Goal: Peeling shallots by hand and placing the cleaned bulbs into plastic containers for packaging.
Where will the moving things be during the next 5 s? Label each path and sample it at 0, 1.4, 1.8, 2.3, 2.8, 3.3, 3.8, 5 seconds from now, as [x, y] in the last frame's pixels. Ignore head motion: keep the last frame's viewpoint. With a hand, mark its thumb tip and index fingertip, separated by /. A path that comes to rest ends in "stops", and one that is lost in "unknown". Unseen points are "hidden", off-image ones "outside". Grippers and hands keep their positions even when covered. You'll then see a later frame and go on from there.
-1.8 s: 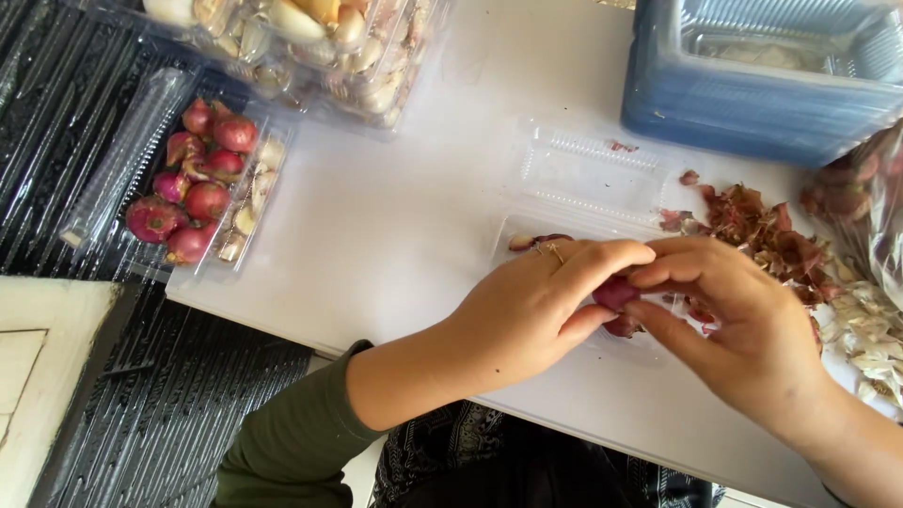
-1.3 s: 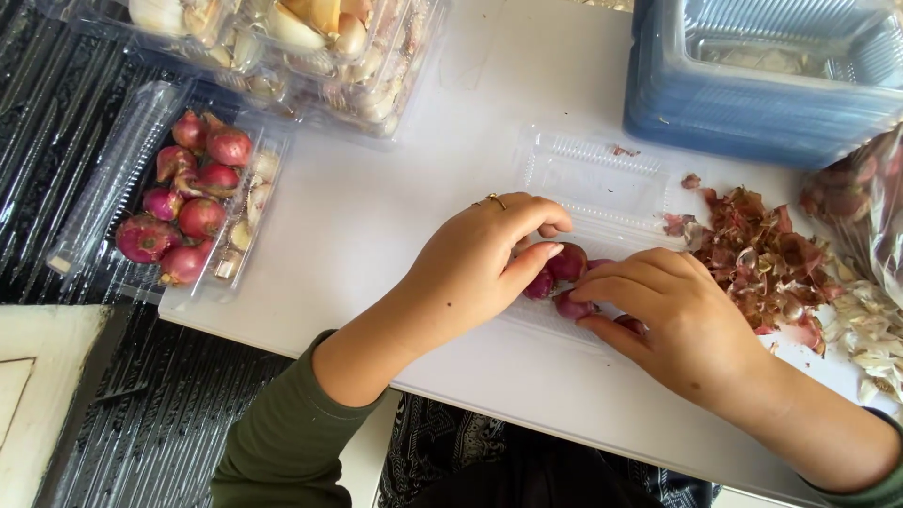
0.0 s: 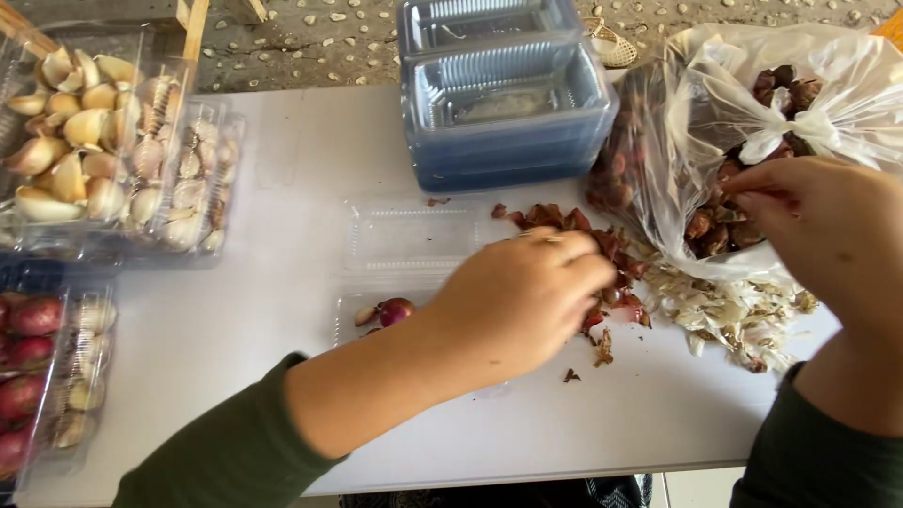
small red-purple shallot: hidden [589, 265] [572, 277] [559, 281] [556, 279] [550, 272] [552, 272] [553, 264]
left hand: [579, 298]/[594, 289] [589, 290]/[588, 240] [576, 302]/[567, 249] [574, 305]/[562, 261] [541, 297]/[568, 264] [562, 295]/[554, 242] [553, 290]/[560, 247] [557, 284]/[544, 259]
right hand: [747, 195]/[730, 182] [629, 270]/[612, 249] [592, 284]/[595, 266] [582, 279]/[590, 274] [596, 270]/[591, 269] [574, 284]/[575, 269] [596, 261]/[587, 256] [578, 280]/[584, 271]

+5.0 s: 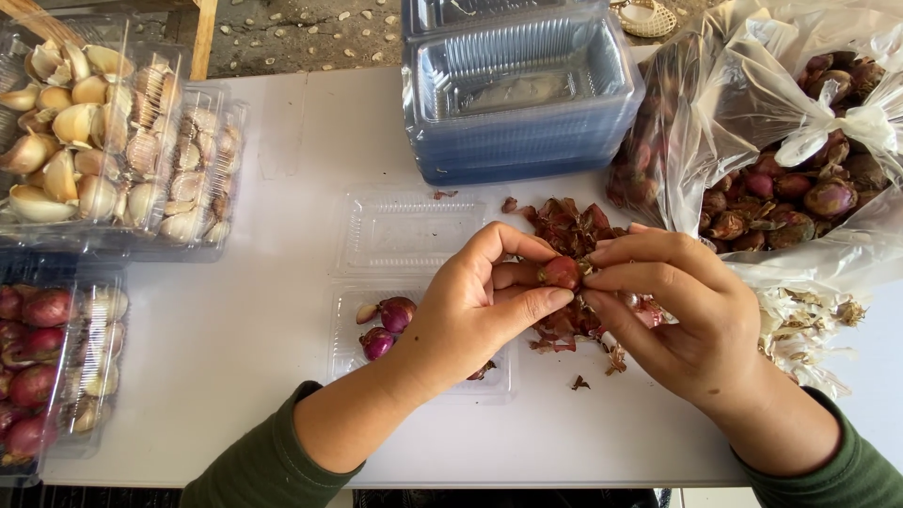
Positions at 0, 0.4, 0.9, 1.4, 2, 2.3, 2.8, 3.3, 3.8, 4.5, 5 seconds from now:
small red-purple shallot: [560, 274] [574, 281] [571, 276] [569, 282] [565, 278] [566, 290] [562, 276] [568, 281] [566, 281] [566, 297] [566, 290]
left hand: [563, 297]/[551, 267] [563, 299]/[586, 255] [580, 324]/[572, 252] [561, 300]/[587, 247] [558, 293]/[562, 253] [585, 323]/[577, 275] [565, 302]/[568, 255] [570, 305]/[577, 254] [569, 305]/[569, 253] [584, 324]/[580, 285] [568, 312]/[581, 266]
right hand: [588, 293]/[595, 284] [621, 262]/[620, 265] [593, 285]/[604, 279] [630, 260]/[640, 246] [621, 273]/[613, 239] [602, 277]/[596, 273] [613, 279]/[608, 254] [607, 265]/[606, 272] [597, 285]/[613, 257] [660, 256]/[615, 279] [617, 277]/[614, 266]

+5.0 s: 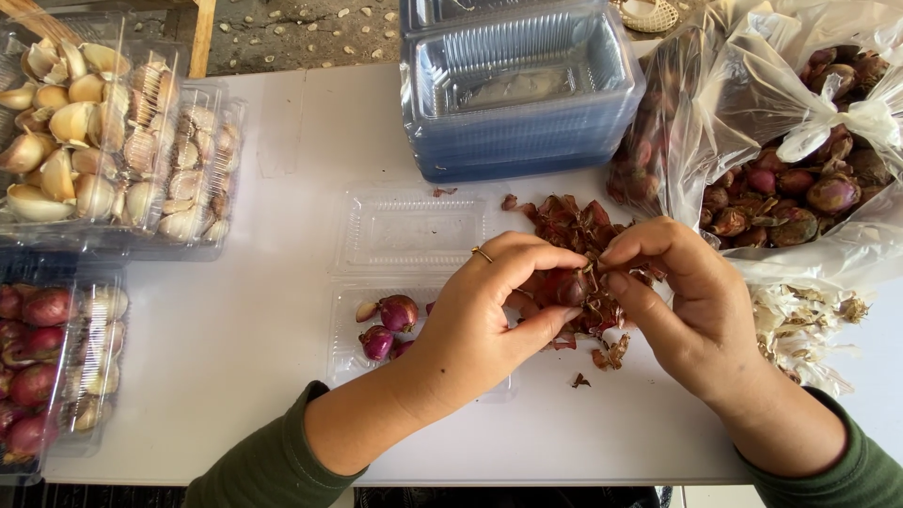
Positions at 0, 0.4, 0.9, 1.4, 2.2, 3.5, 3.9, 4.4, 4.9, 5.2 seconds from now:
small red-purple shallot: [566, 288] [561, 288] [560, 284] [563, 284] [567, 291] [575, 287] [567, 289] [565, 297] [547, 288] [555, 295]
left hand: [568, 310]/[580, 264] [561, 310]/[579, 262] [583, 314]/[572, 273] [568, 310]/[575, 265] [563, 314]/[581, 273] [576, 313]/[571, 278] [575, 316]/[574, 276] [580, 316]/[574, 294] [548, 304]/[547, 279] [567, 304]/[553, 292]
right hand: [617, 274]/[614, 263] [597, 293]/[585, 270] [599, 278]/[596, 275] [605, 278]/[596, 273] [674, 242]/[648, 227] [605, 268]/[595, 278] [601, 280]/[591, 291] [604, 278]/[600, 273] [569, 308]/[579, 269] [581, 301]/[591, 295]

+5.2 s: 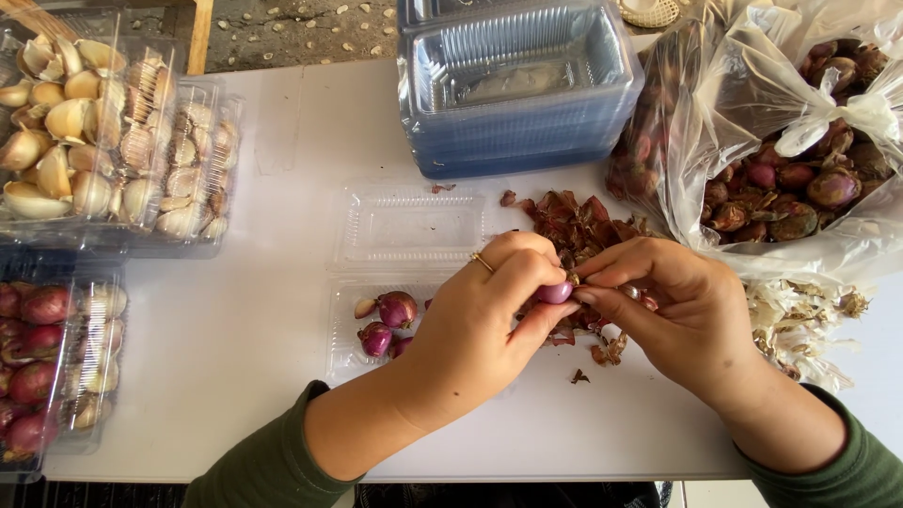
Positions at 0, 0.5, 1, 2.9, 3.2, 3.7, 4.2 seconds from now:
small red-purple shallot: [555, 291] [563, 283] [436, 316] hidden hidden hidden hidden
left hand: [567, 300]/[552, 288] [561, 293]/[584, 264] [439, 324]/[449, 320] [568, 324]/[567, 314] [567, 319]/[565, 312] stops
right hand: [581, 297]/[591, 291] [612, 276]/[643, 248] [618, 257]/[596, 257] [786, 131]/[797, 111] [792, 133]/[790, 99] [802, 91]/[797, 58] [859, 236]/[874, 157]

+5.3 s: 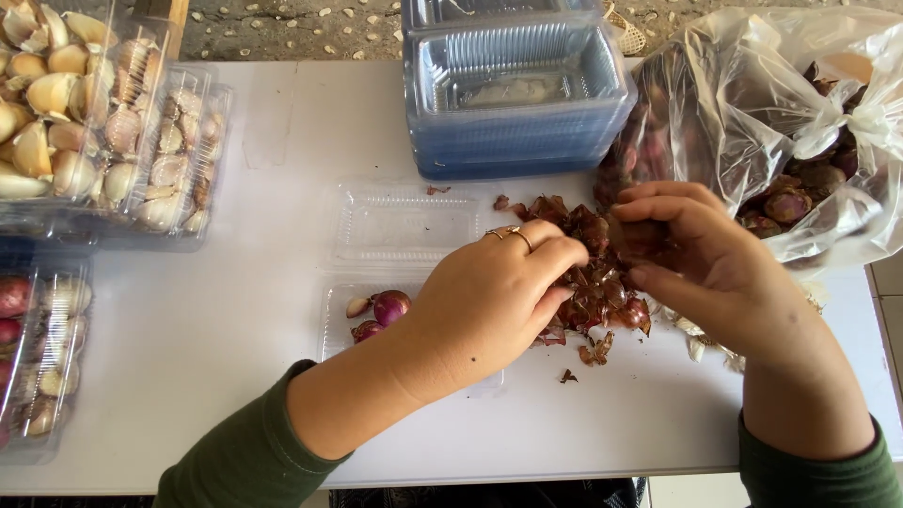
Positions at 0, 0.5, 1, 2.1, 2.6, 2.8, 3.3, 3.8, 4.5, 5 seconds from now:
large dark red shallot: [638, 238] [575, 262] [572, 266] [554, 263] [553, 272] [551, 262] [548, 255] [555, 247] [566, 272] [561, 258]
left hand: [557, 290]/[574, 261] [568, 293]/[579, 236] [574, 296]/[571, 240] [563, 255]/[568, 251] [549, 255]/[566, 265] [578, 261]/[566, 253] [548, 238]/[567, 241] [552, 238]/[543, 233] [589, 280]/[548, 260] [584, 295]/[581, 230]
right hand: [634, 272]/[620, 216] [598, 293]/[593, 238] [609, 257]/[616, 246] [593, 266]/[581, 251] [593, 275]/[580, 262] [590, 272]/[579, 258] [605, 246]/[592, 247] [585, 270]/[591, 247] [604, 265]/[606, 266] [603, 268]/[599, 265]

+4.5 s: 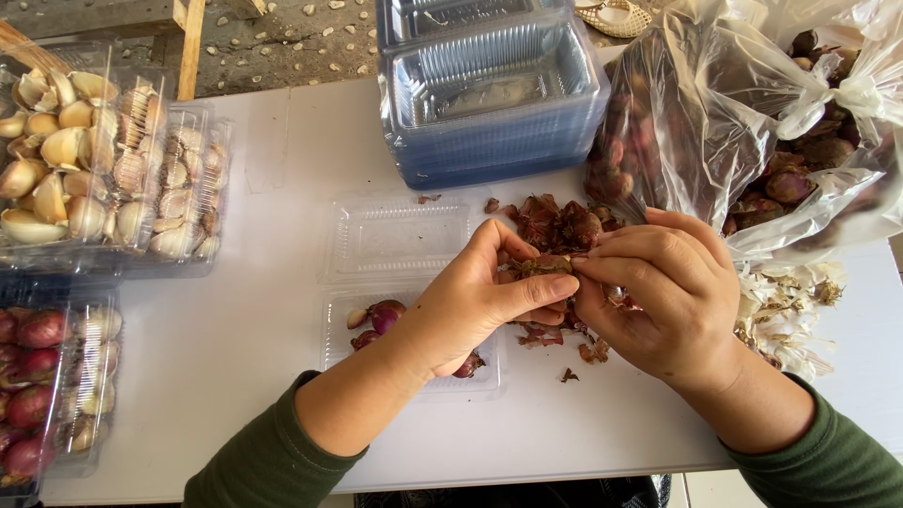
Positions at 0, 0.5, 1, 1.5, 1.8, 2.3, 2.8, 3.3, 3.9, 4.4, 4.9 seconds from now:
large dark red shallot: [545, 272] [540, 259] [545, 278] [533, 266] [525, 242] [545, 263] [542, 260] [538, 270] [536, 266] [544, 267] [546, 269]
strip of reddish shallot skin: hidden hidden [598, 251] [591, 264] [581, 299] [562, 364] stops
left hand: [564, 280]/[529, 261] [563, 295]/[556, 230] [530, 301]/[575, 253] [540, 289]/[543, 246] [524, 259]/[545, 213] [554, 293]/[562, 234] [548, 290]/[559, 224] [555, 304]/[545, 245] [536, 292]/[548, 209] [549, 293]/[549, 235] [555, 296]/[548, 240]
right hand: [583, 263]/[583, 264] [584, 266]/[579, 263] [634, 223]/[627, 225] [633, 243]/[622, 242] [584, 272]/[581, 269] [579, 280]/[575, 271] [597, 254]/[577, 242] [570, 262]/[570, 263] [569, 265]/[568, 242] [580, 261]/[576, 257] [579, 255]/[575, 258]

